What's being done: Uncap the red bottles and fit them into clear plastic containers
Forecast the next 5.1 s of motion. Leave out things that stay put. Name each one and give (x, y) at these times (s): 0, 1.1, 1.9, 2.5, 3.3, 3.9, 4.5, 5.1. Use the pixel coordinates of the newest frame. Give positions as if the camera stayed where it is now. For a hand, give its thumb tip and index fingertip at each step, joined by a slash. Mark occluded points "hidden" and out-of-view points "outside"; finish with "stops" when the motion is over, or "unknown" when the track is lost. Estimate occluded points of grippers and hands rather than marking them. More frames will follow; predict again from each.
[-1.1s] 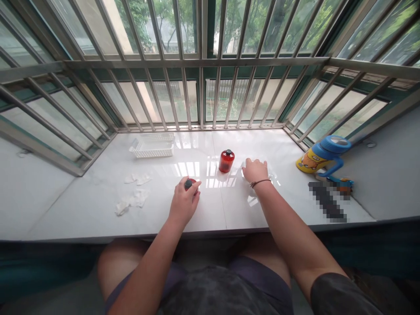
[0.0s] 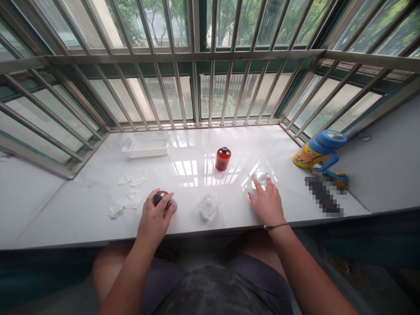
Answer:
clear square plastic container: (261, 179) (245, 164) stops
black bottle cap: (158, 199) (150, 197) stops
left hand: (170, 205)/(172, 194) (208, 221)/(205, 198) (207, 216)/(208, 200) (209, 217)/(209, 200) (213, 220)/(210, 199) (212, 220)/(210, 199) (213, 222)/(210, 198) (207, 213)/(211, 202)
right hand: (252, 193)/(255, 180) (204, 204)/(204, 196) (206, 206)/(209, 201) (207, 210)/(206, 204) (218, 213)/(224, 193) (217, 217)/(224, 195) (217, 219)/(222, 196) (216, 220)/(217, 198)

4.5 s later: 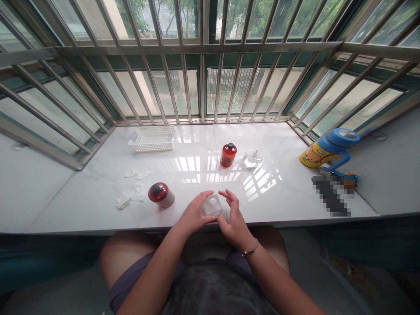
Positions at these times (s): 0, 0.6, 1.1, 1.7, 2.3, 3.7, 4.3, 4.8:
white pump top: (213, 203) (214, 203) (212, 201) (217, 201) (217, 201) (223, 203) (210, 224) (127, 196)
left hand: (217, 217)/(215, 193) (212, 208)/(216, 197) (215, 220)/(207, 194) (214, 216)/(207, 197) (213, 216)/(207, 199) (213, 220)/(202, 197) (200, 224)/(208, 217) (130, 200)/(126, 196)
right hand: (221, 214)/(227, 191) (220, 215)/(222, 193) (210, 204)/(217, 186) (217, 204)/(228, 184) (216, 204)/(229, 183) (222, 207)/(232, 188) (206, 229)/(218, 206) (212, 221)/(218, 212)

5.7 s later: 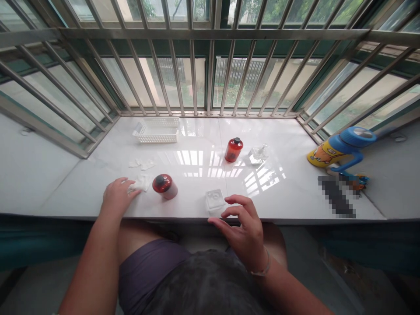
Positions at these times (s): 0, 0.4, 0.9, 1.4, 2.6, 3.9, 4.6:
red bottle: (165, 186) (165, 186) (165, 186) (165, 186) (169, 184) (191, 206) (192, 209)
black bottle cap: (160, 181) (160, 181) (160, 181) (160, 181) (166, 180) (213, 209) (213, 211)
left hand: (141, 185)/(133, 185) (140, 192)/(135, 185) (142, 192)/(133, 182) (143, 194)/(129, 181) (177, 188)/(164, 174) (204, 213)/(210, 197) (201, 215)/(208, 197)
right hand: (214, 218)/(224, 219) (216, 216)/(231, 216) (217, 222)/(226, 226) (213, 224)/(227, 221) (213, 226)/(209, 227) (211, 214)/(210, 207) (214, 220)/(208, 205)

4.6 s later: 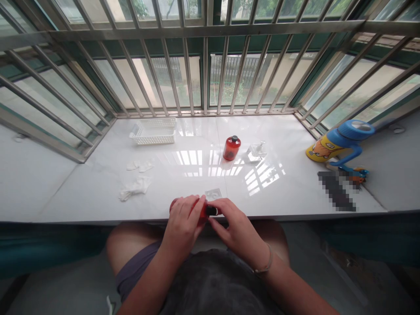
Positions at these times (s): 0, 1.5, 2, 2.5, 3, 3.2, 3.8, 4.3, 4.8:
red bottle: (190, 210) (201, 212) (201, 215) (200, 216) (200, 216) (199, 216) (200, 213) stops
left hand: (200, 215)/(206, 197) (207, 219)/(201, 196) (209, 221)/(208, 203) (208, 220)/(205, 201) (205, 220)/(204, 202) (203, 219)/(203, 203) (205, 220)/(187, 193) (202, 216)/(195, 194) (201, 216)/(200, 194)
right hand: (213, 220)/(206, 205) (220, 206)/(221, 200) (214, 208)/(216, 202) (213, 209)/(215, 202) (210, 213)/(209, 202) (205, 219)/(205, 201) (199, 219)/(203, 198) (204, 219)/(203, 205) (206, 219)/(202, 208)

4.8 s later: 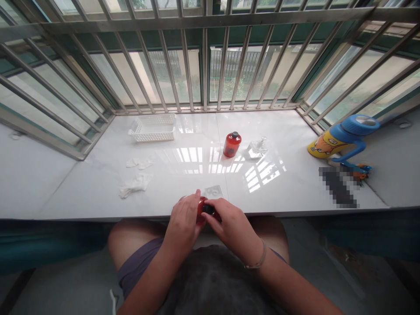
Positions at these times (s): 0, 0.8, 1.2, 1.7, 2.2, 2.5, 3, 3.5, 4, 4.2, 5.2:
red bottle: (198, 208) (197, 208) (197, 208) (198, 207) (198, 207) (189, 198) (183, 194) stops
black bottle cap: (208, 208) (208, 210) (209, 210) (216, 206) (217, 209) (219, 207) (218, 206) (211, 209) (211, 214) stops
small white cap liner: hidden hidden hidden (207, 208) (207, 208) (216, 200) (216, 201) (207, 211) (204, 216) (201, 215) (182, 211)
left hand: (201, 213)/(200, 191) (200, 214)/(201, 191) (200, 214)/(202, 191) (199, 213)/(198, 190) (199, 213)/(199, 190) (196, 203)/(183, 184) (196, 204)/(177, 184) (203, 215)/(205, 214) (203, 214)/(204, 215) (201, 214)/(202, 214) (182, 210)/(182, 211)
right hand: (206, 216)/(202, 205) (212, 216)/(201, 209) (210, 214)/(203, 211) (213, 211)/(210, 204) (209, 208)/(210, 210) (222, 198)/(221, 200) (221, 201)/(219, 201) (211, 215)/(209, 213) (210, 224)/(217, 214) (211, 224)/(217, 211) (209, 222)/(213, 209)

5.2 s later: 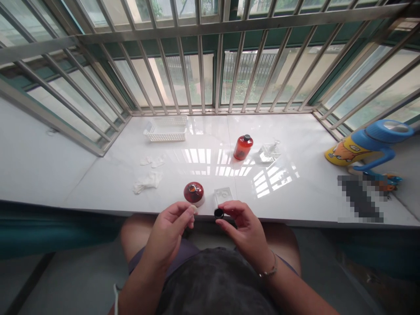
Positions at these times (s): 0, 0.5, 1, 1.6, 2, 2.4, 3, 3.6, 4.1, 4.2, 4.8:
black bottle cap: (219, 214) (219, 215) (218, 213) (215, 211) (214, 212) (211, 215) stops
small white cap liner: (194, 209) (217, 216) (217, 216) (216, 215) (222, 211) (224, 216) (220, 215) (218, 214) (213, 216) stops
left hand: (194, 208)/(193, 209) (217, 218)/(217, 219) (216, 215)/(216, 214) (218, 222)/(218, 213) (214, 218)/(214, 218) (215, 220)/(206, 209) (216, 221)/(213, 211) (217, 222)/(214, 213) (217, 221)/(213, 212) (216, 220)/(212, 212) (215, 220)/(208, 210)
right hand: (220, 222)/(224, 210) (219, 224)/(222, 213) (218, 221)/(218, 214) (222, 215)/(220, 214) (225, 210)/(224, 211) (225, 211)/(225, 213) (222, 210)/(224, 216) (220, 212)/(221, 218) (219, 214)/(215, 217) (220, 215)/(214, 217) (218, 221)/(213, 215)

